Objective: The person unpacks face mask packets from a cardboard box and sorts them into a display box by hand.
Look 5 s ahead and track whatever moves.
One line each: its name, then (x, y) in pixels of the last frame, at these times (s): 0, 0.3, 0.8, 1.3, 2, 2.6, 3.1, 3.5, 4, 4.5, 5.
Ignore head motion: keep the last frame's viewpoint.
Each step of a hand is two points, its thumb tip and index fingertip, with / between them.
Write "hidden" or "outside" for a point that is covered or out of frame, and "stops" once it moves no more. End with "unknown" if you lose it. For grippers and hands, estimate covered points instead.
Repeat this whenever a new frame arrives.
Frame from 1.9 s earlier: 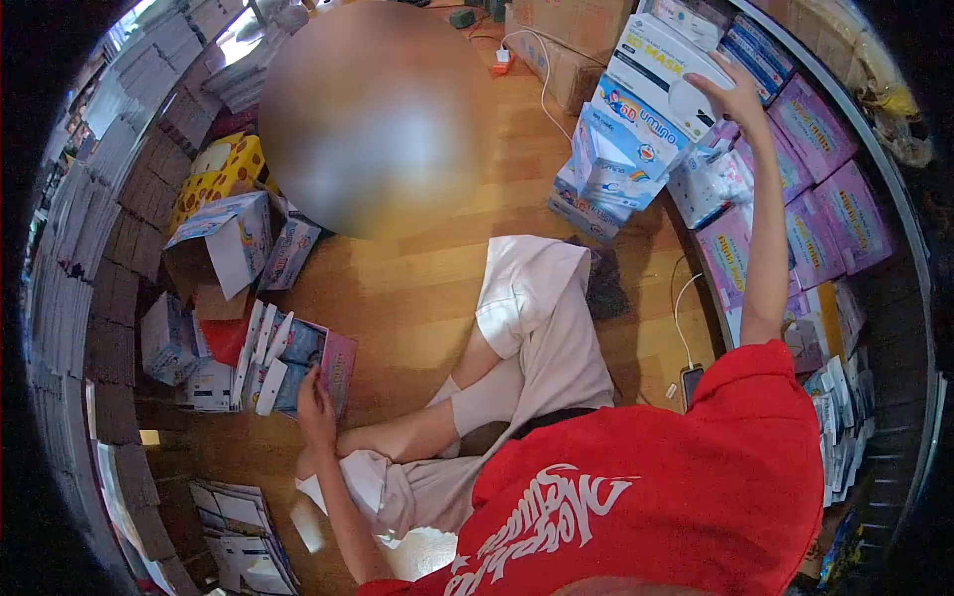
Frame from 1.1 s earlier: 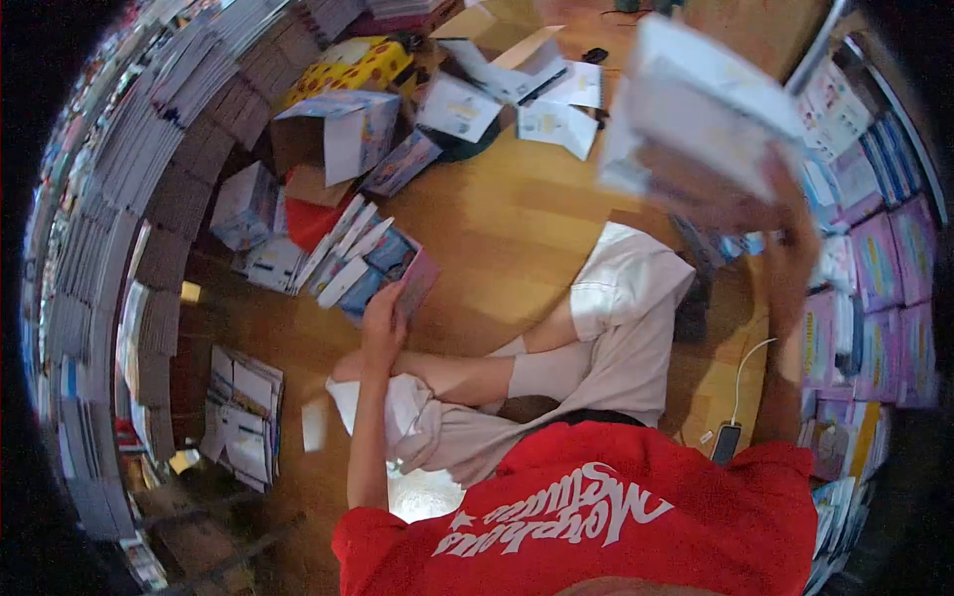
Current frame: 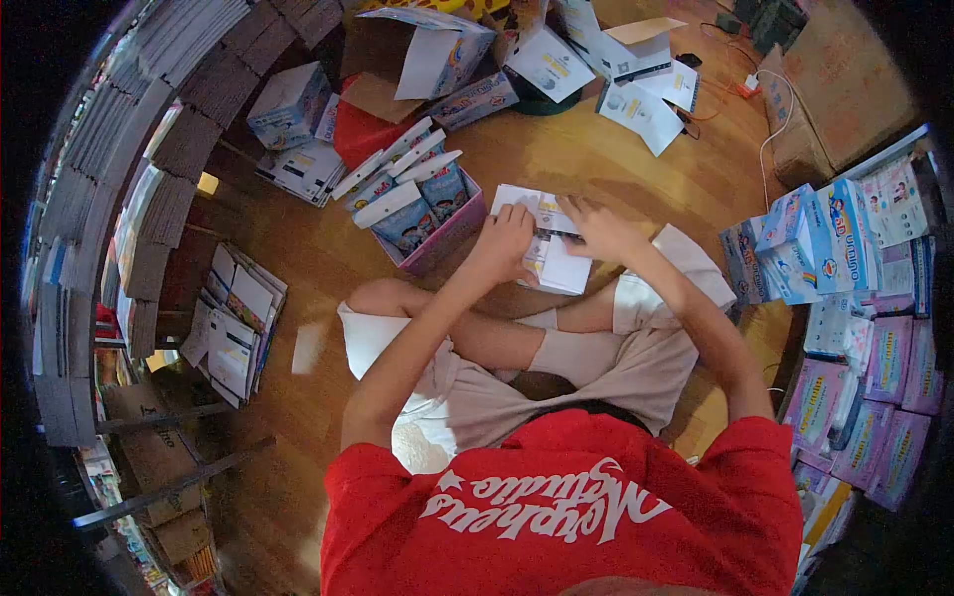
white cardboard mask box: (540, 240) (546, 240) (550, 245) (578, 239) (589, 242) (587, 246) (564, 233) (564, 233) (564, 233) (578, 227) (628, 186)
blue face mask packet: hidden hidden (555, 237) (555, 237) (585, 246) (570, 239) (569, 252) (429, 177) (444, 198) stops
left hand: (529, 278)/(528, 226) (533, 277)/(531, 233) (531, 301)/(524, 279) (529, 285)/(517, 231) (553, 266)/(560, 217) (547, 268)/(519, 191) (551, 291)/(548, 252) (423, 241)/(405, 217) (415, 243)/(399, 218) (421, 242)/(411, 224) (443, 226)/(434, 207)
right hand: (565, 242)/(561, 203) (577, 230)/(573, 206) (611, 193)/(611, 185) (574, 265)/(574, 252) (597, 267)/(604, 237) (598, 267)/(604, 250) (607, 243)/(604, 208) (463, 169)/(439, 147) (467, 182)/(454, 178) (613, 179)/(625, 139) (697, 226)/(691, 223)

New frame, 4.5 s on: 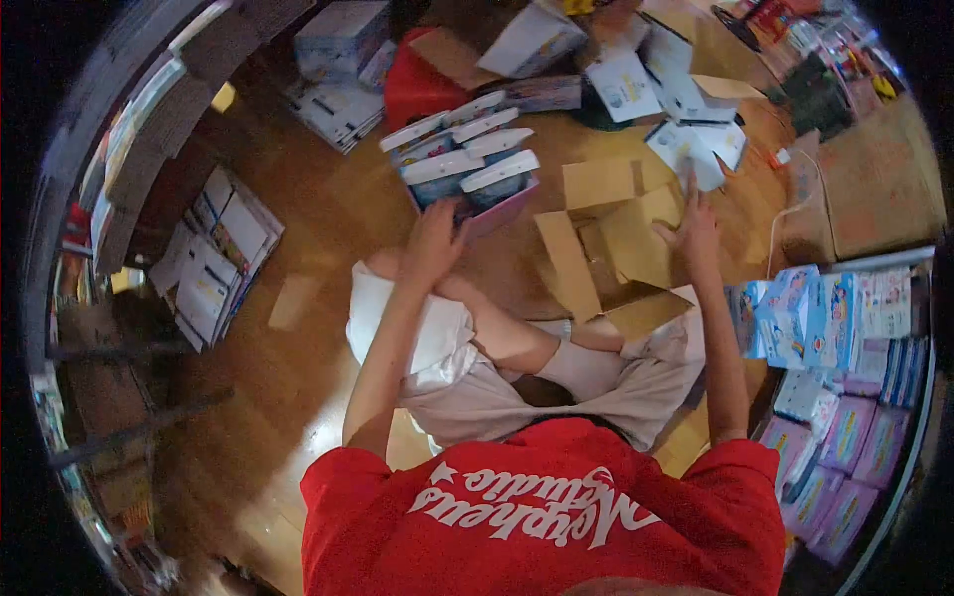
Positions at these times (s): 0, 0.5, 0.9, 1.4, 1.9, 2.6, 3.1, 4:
white cardboard mask box: (617, 249) (661, 222) (779, 227) (772, 232) (767, 224) stops
blue cartoon-printed cardboard mask box: (838, 319) (838, 319) (838, 319) (838, 319) (840, 319) (633, 242) (610, 266) (605, 278)
left hand: (466, 220)/(459, 199) (494, 211)/(488, 188) (492, 217)/(491, 200) (495, 221)/(493, 206) (499, 218)/(499, 204) (544, 233)/(546, 204) (577, 239)/(576, 213) (610, 253)/(624, 209)
right hand: (665, 215)/(688, 184) (722, 278)/(715, 274) (791, 266)/(788, 263) (755, 232)/(752, 232) (840, 322)/(859, 326) (665, 280)/(662, 236) (628, 297)/(611, 264) (599, 289)/(595, 266)

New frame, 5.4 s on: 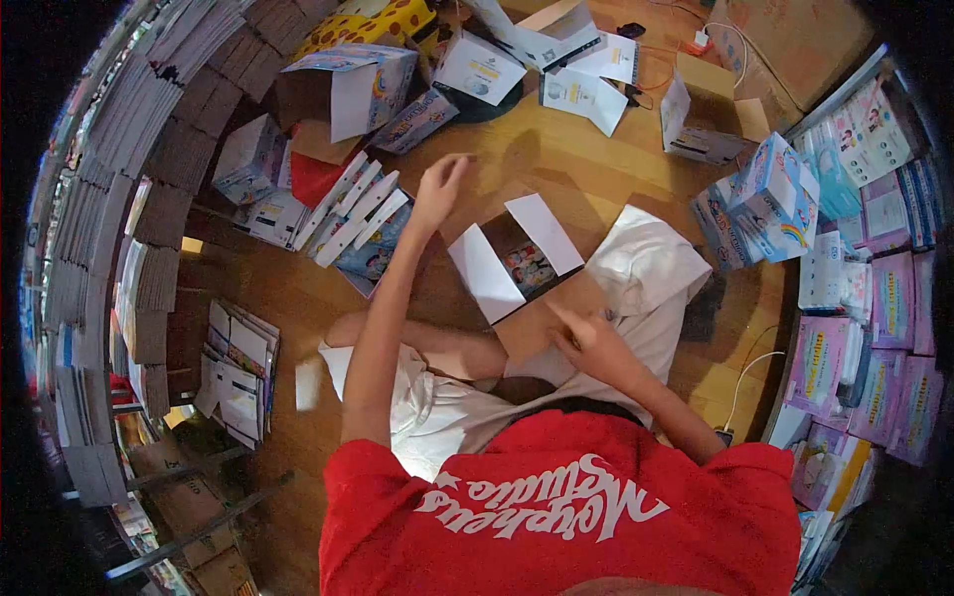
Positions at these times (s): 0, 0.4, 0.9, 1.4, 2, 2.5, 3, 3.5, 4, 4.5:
blue cartoon-printed cardboard mask box: (519, 262) (517, 268) (522, 265) (527, 253) (529, 250) (524, 253) (524, 253) (524, 253) (524, 253) (518, 241)
blue face mask packet: (528, 268) (528, 268) (528, 268) (515, 268) (502, 260) (328, 261) (358, 257) (345, 251) (356, 255) (356, 255)
left hand: (471, 165)/(478, 162) (501, 270)/(487, 268) (477, 293)/(446, 271) (471, 278)/(454, 268) (477, 286)/(445, 259) (364, 291)/(340, 283) (369, 273)/(348, 266) (372, 269)/(342, 261) (342, 279)/(299, 281) (314, 297)/(292, 294)
right hand: (558, 341)/(552, 312) (526, 301)/(515, 288) (558, 245)/(571, 221) (541, 232)/(530, 209) (517, 271)/(502, 246) (327, 255)/(310, 238) (361, 259)/(349, 245) (360, 240)/(352, 240) (634, 158)/(636, 135) (565, 221)/(580, 215)

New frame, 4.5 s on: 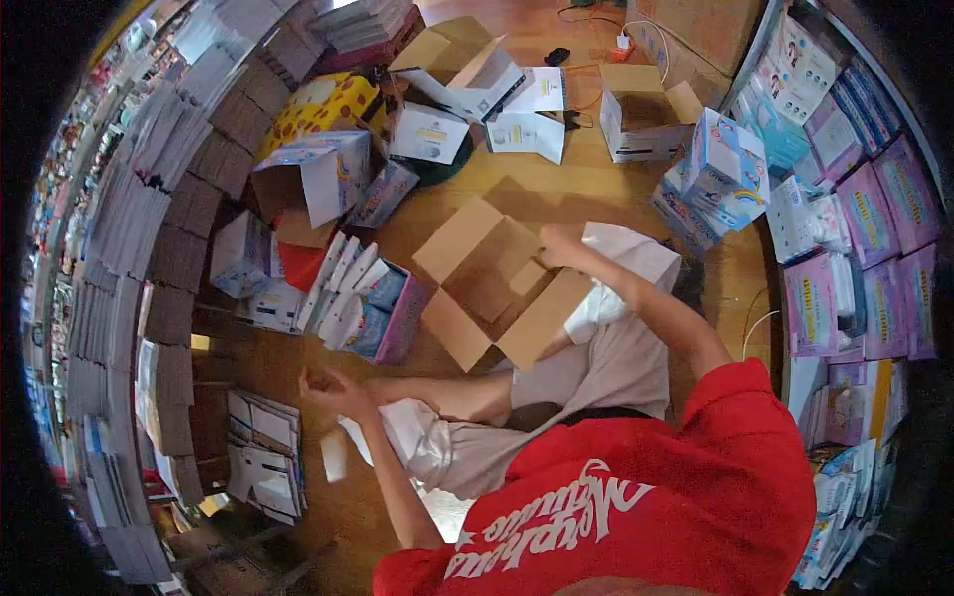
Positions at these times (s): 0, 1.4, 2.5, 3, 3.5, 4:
blue cartoon-printed cardboard mask box: (496, 283) (576, 47) stops
blue cartoon-printed cardboard mask box: (726, 168) (725, 167) (475, 292) (478, 291) (480, 290) (473, 297)
left hand: (324, 368)/(303, 369) (320, 370)/(301, 368) (484, 339)/(472, 287) (474, 335)/(470, 277) (472, 333)/(469, 269) (475, 341)/(458, 286)
right hand: (534, 254)/(547, 244) (757, 177)/(745, 179) (493, 284)/(479, 252) (487, 285)/(479, 254) (481, 289)/(482, 258) (481, 283)/(469, 255)

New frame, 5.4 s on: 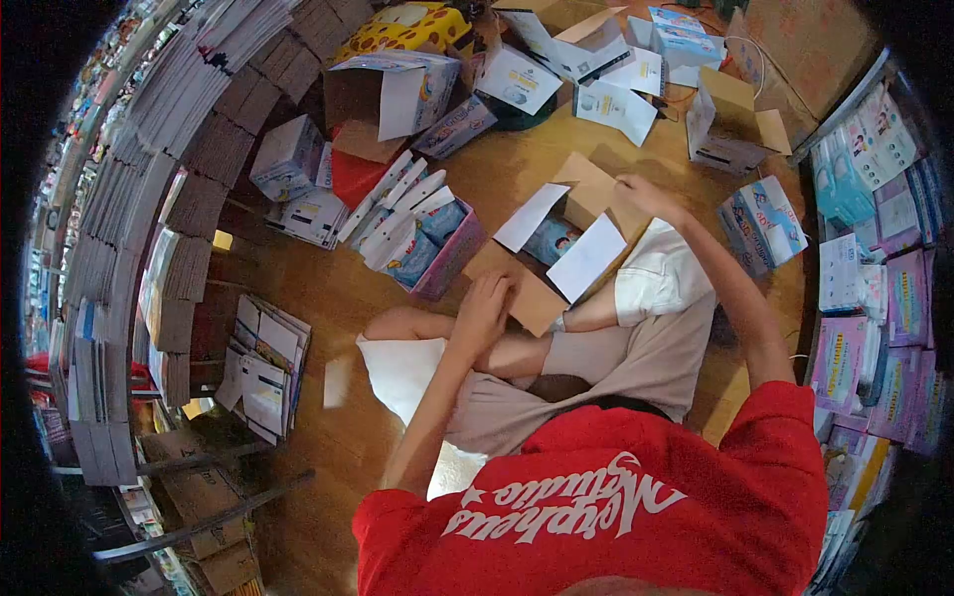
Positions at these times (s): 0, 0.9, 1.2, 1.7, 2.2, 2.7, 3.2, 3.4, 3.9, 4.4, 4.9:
blue face mask packet: (553, 241) (553, 241) (550, 239) (555, 245) (488, 211) (389, 243) (383, 257) (387, 262) (395, 268) (402, 270) (411, 272)
left hand: (504, 307)/(512, 283) (527, 260)/(490, 210) (526, 261)/(494, 215) (527, 260)/(491, 217) (430, 253)/(411, 241) (376, 270)/(361, 251) (395, 270)/(370, 253) (394, 272)/(375, 255) (406, 270)/(390, 262) (411, 274)/(397, 262) (395, 263)/(357, 240)
right hand: (615, 190)/(611, 181) (600, 295)/(604, 285) (561, 264)/(566, 244) (544, 245)/(549, 241) (506, 211)/(486, 184) (407, 244)/(390, 229) (403, 243)/(381, 231) (413, 238)/(389, 238) (417, 239)/(403, 243) (415, 245)/(406, 245) (433, 251)/(414, 255)

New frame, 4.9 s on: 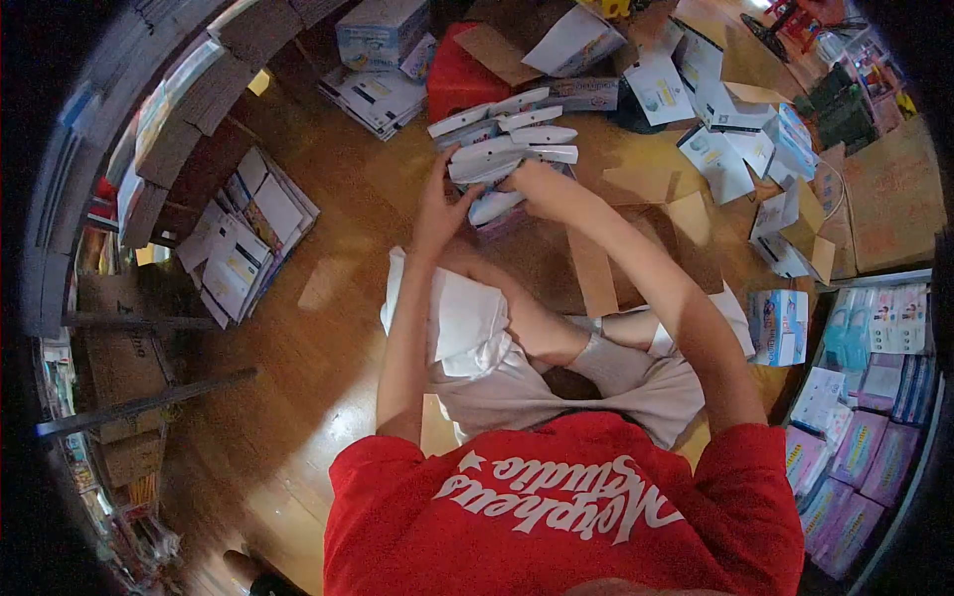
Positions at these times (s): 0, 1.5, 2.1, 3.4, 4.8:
blue cartoon-printed cardboard mask box: (635, 247) (635, 247) (633, 245) (835, 237) (835, 237)
blue cartoon-printed cardboard mask box: (778, 328) (778, 328) (778, 328) (779, 326) (619, 262)
blue face mask packet: (496, 209) (486, 193) (517, 191) stops
left hand: (485, 191)/(456, 145) (507, 195)/(500, 158) (496, 182)/(465, 145) (497, 185)/(483, 151) (594, 296)/(617, 243)
right hand: (526, 200)/(502, 193) (513, 188)/(502, 175) (693, 259)/(705, 243) (762, 348)/(797, 328) (648, 274)/(651, 241)

